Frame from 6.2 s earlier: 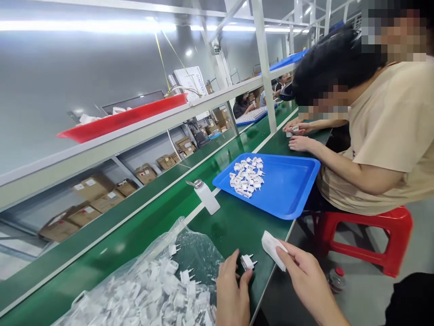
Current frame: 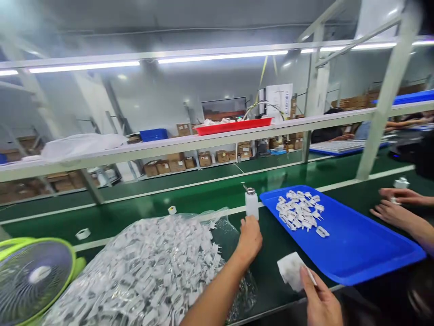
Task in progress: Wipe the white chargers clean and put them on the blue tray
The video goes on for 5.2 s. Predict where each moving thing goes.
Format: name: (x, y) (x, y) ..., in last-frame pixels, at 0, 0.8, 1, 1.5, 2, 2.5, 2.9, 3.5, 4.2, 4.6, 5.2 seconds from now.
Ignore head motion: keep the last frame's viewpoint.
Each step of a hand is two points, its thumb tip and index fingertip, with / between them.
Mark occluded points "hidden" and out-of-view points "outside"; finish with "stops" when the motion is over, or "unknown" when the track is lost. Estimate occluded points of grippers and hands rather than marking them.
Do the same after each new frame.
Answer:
white wiping cloth: (292, 270) (271, 251) (276, 250) (270, 246) (274, 249) (261, 255) (264, 262) (269, 254) (277, 256) (278, 261) (269, 253)
white charger: hidden hidden hidden (255, 248) (259, 260) (260, 262) (260, 263) (261, 262) (273, 260) (266, 257) (265, 259)
left hand: (263, 230)/(259, 216) (232, 227)/(228, 220) (237, 226)/(234, 219) (256, 250)/(254, 243) (261, 264)/(259, 248) (260, 283)/(259, 261) (260, 282)/(260, 261) (255, 279)/(258, 259) (271, 268)/(271, 255) (268, 262)/(264, 254) (271, 263)/(270, 256)
right hand: (301, 269)/(294, 264) (275, 242)/(272, 250) (279, 242)/(274, 245) (273, 242)/(270, 240) (277, 242)/(273, 240) (262, 267)/(254, 256) (268, 284)/(257, 262) (269, 254)/(265, 249) (279, 250)/(271, 253) (278, 252)/(271, 258) (276, 264)/(265, 255)

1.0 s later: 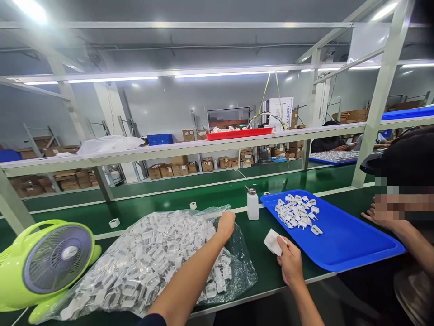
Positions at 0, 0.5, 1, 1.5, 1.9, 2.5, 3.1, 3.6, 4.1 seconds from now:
white wiping cloth: (273, 242) (268, 239) (272, 242) (260, 246) (262, 252) (267, 245) (274, 246) (275, 250) (267, 243)
white charger: hidden (255, 238) (258, 250) (259, 253) (259, 254) (260, 253) (270, 250) (264, 247) (264, 247)
left hand: (239, 221)/(236, 216) (256, 240)/(254, 234) (260, 254)/(258, 240) (259, 270)/(258, 252) (258, 269)/(259, 252) (254, 267)/(257, 251) (268, 256)/(269, 245) (266, 251)/(262, 244) (268, 251)/(268, 245)
right hand: (276, 235)/(272, 238) (271, 234)/(268, 234) (275, 235)/(271, 234) (261, 255)/(254, 246) (265, 270)/(256, 251) (267, 245)/(264, 242) (276, 240)/(269, 244) (275, 242)/(269, 248) (273, 252)/(264, 245)

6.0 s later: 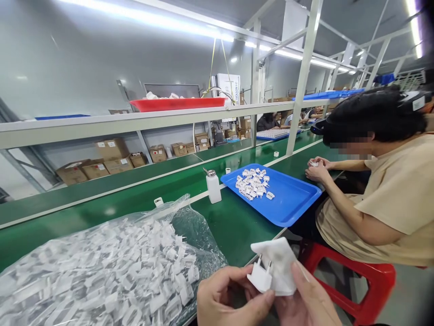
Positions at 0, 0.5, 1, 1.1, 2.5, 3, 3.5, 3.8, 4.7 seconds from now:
white wiping cloth: hidden hidden hidden (275, 271) hidden hidden (256, 240) (233, 222) (235, 221)
white charger: hidden hidden (253, 280) (253, 275) (271, 213) stops

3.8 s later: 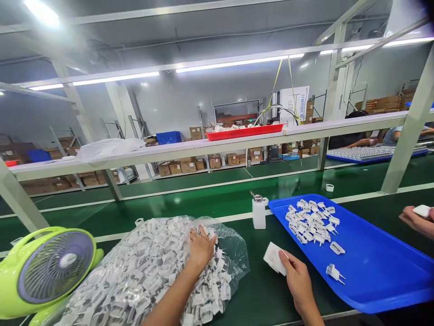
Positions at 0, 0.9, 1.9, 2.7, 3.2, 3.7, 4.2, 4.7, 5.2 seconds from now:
white wiping cloth: (275, 258) (278, 258) (272, 265) (267, 254) (284, 252) (290, 257) (294, 250) stops
white solvent dispenser bottle: (258, 213) (258, 213) (258, 213) (258, 213) (258, 213) (258, 206) (271, 213) (274, 234) (274, 239)
left hand: (213, 237)/(201, 227) (243, 255)/(236, 231) (274, 254)/(271, 255) (264, 250)/(264, 250) (277, 253)/(275, 255) (264, 207)/(257, 203) (273, 218)/(269, 211) (272, 238)/(272, 228) (268, 242)/(269, 232)
right hand: (280, 251)/(274, 250) (281, 254)/(276, 251) (277, 259)/(274, 254) (275, 257)/(273, 257) (288, 256)/(286, 251) (299, 251)/(294, 247) (300, 249)/(295, 243) unknown

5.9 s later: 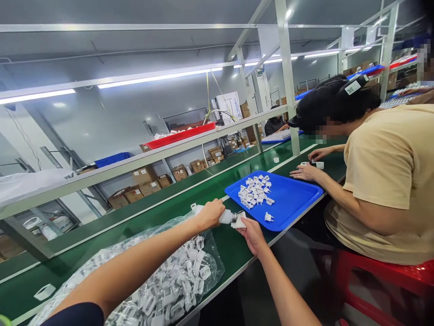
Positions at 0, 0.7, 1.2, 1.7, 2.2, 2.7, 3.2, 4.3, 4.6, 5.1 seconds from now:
white wiping cloth: (239, 221) (240, 220) (240, 221) (240, 219) (241, 218) (238, 218) (236, 228) (240, 226) (248, 231) (232, 239)
white solvent dispenser bottle: (227, 216) (227, 215) (227, 216) (224, 215) (219, 204) (221, 197) stops
left hand: (223, 219)/(223, 212) (224, 217)/(224, 210) (224, 218)/(225, 211) (224, 217)/(223, 212) (221, 202)/(218, 199) (223, 193)/(220, 191) (208, 230)/(207, 227) (231, 252)/(232, 241) (240, 258)/(239, 244) (229, 251)/(239, 245)

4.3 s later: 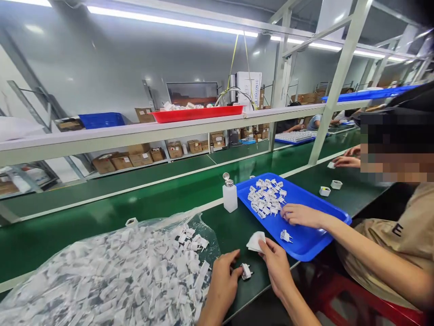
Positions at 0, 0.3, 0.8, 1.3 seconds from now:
white wiping cloth: (256, 242) (267, 253) (246, 257) (252, 282)
left hand: (241, 271)/(241, 255) (250, 279)/(248, 260) (239, 269)/(251, 264) (237, 271)/(249, 259)
right hand: (258, 238)/(253, 236) (267, 258)/(266, 251) (252, 264)/(242, 253) (257, 295)/(246, 280)

